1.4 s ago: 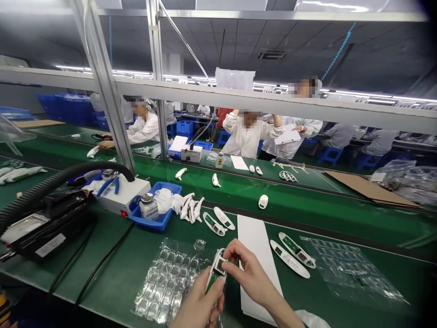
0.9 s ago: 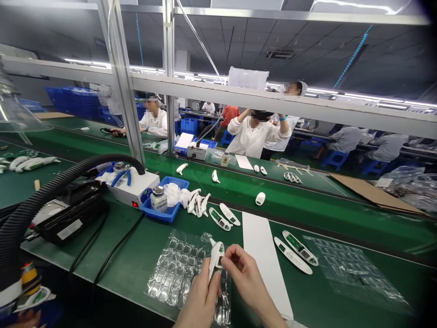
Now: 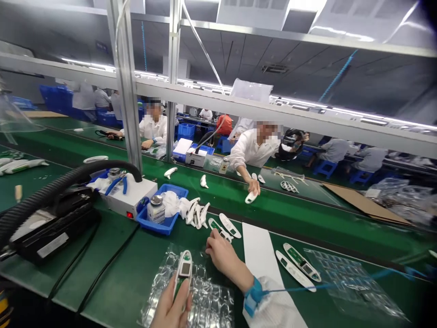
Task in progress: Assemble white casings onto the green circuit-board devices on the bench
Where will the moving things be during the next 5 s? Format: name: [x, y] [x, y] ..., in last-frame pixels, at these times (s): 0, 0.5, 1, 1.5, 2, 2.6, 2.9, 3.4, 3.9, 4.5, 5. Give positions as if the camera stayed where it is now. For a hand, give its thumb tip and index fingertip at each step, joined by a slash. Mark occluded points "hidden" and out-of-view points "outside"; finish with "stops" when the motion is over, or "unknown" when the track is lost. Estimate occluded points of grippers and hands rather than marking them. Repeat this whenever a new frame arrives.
white device body with green circuit board: [194, 291] [176, 299] [156, 308] outside outside outside outside outside outside outside outside
white oval front casing: [230, 225] [230, 225] [226, 253] outside outside outside outside outside outside outside outside
right hand: [213, 242]/[211, 244] [238, 225]/[240, 227] [237, 236]/[233, 240] [207, 263]/[206, 270] [207, 272]/[208, 281] [189, 298]/[193, 304] [183, 309]/[191, 303] outside outside outside outside

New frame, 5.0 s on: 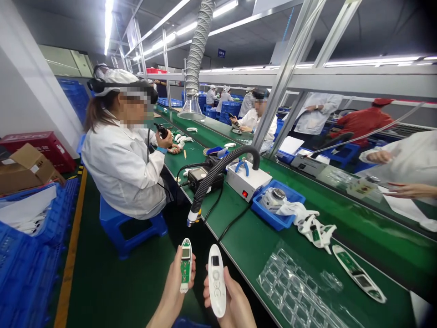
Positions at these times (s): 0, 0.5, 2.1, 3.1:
white device body with green circuit board: [186, 265] [218, 290] hidden hidden
white oval front casing: [216, 280] [254, 316] hidden hidden
left hand: [182, 246]/[195, 257] [202, 260]/[213, 266] unknown
right hand: [229, 264]/[207, 272] [251, 290]/[225, 286] outside outside

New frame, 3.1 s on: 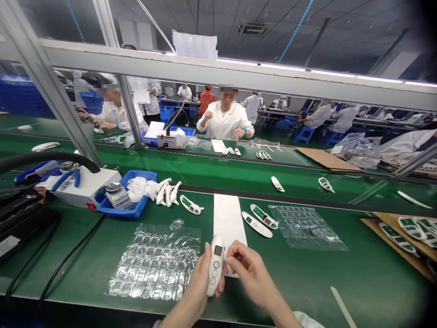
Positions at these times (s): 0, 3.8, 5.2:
white device body with green circuit board: [215, 267] [91, 194] [91, 194]
white oval front casing: [216, 265] [91, 194] [91, 194]
white device body with green circuit board: [326, 185] [122, 314] outside
white oval front casing: [277, 184] [153, 313] outside
left hand: [210, 243]/[225, 269] [190, 289]/[190, 294] outside
right hand: [229, 254]/[232, 264] [190, 290]/[189, 301] [116, 300]/[114, 303]

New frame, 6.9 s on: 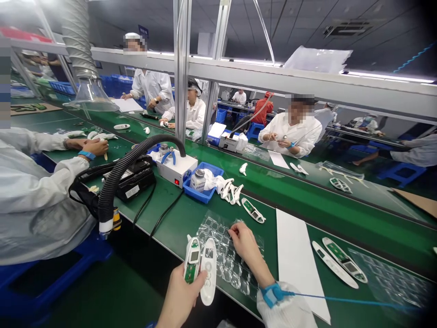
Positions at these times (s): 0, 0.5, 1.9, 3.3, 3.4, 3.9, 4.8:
white device body with green circuit board: [193, 261] [197, 254] [202, 256] [83, 278] [101, 268] [81, 282] [99, 299]
white oval front casing: [208, 271] [212, 266] [216, 270] [104, 262] [116, 256] [101, 267] [138, 294]
left hand: [207, 268]/[202, 276] [208, 264]/[207, 267] [211, 267]/[210, 271] [75, 261]/[99, 263] [93, 253]/[113, 260] [72, 264]/[96, 271] [91, 278]/[119, 273]
right hand: [232, 229]/[231, 233] [235, 230]/[235, 238] [222, 247]/[224, 256] [107, 242]/[101, 262] [119, 240]/[115, 261] [104, 248]/[99, 270] [149, 276]/[131, 288]

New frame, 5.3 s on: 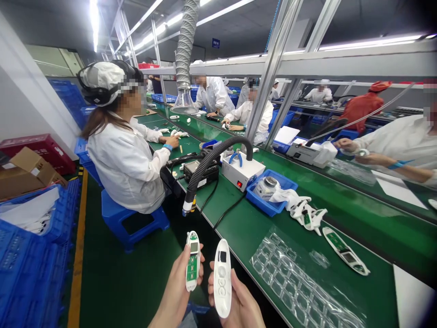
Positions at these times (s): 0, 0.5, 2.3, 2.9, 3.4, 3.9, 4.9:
white device body with green circuit board: [193, 261] [217, 255] hidden hidden outside outside outside
white oval front casing: [223, 278] [226, 276] hidden hidden outside outside outside
left hand: [190, 245]/[201, 245] [223, 258]/[222, 253] unknown
right hand: [231, 267]/[213, 266] [228, 284]/[222, 263] [428, 250]/[413, 251] outside outside outside outside

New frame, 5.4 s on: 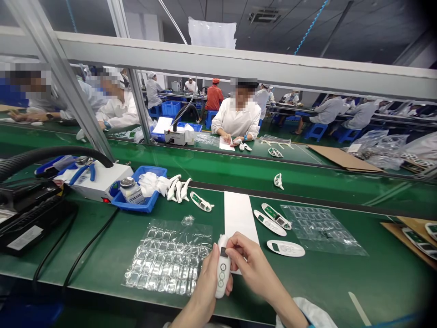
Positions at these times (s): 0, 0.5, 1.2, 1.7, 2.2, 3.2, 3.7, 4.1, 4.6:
white device body with green circuit board: [223, 268] [221, 269] [219, 262] [224, 158] stops
white oval front casing: [223, 269] [222, 270] [219, 263] [224, 158] stops
white device body with green circuit board: [279, 181] [279, 181] [279, 181] [279, 181] [230, 172] [91, 321] [72, 316] stops
right hand: [228, 247]/[230, 255] [225, 249]/[228, 257] [227, 242]/[221, 247] [236, 170]/[239, 168] [240, 180]/[242, 178] [162, 284]/[162, 298] [155, 266]/[154, 271] [163, 259]/[160, 271] [191, 215]/[190, 215]

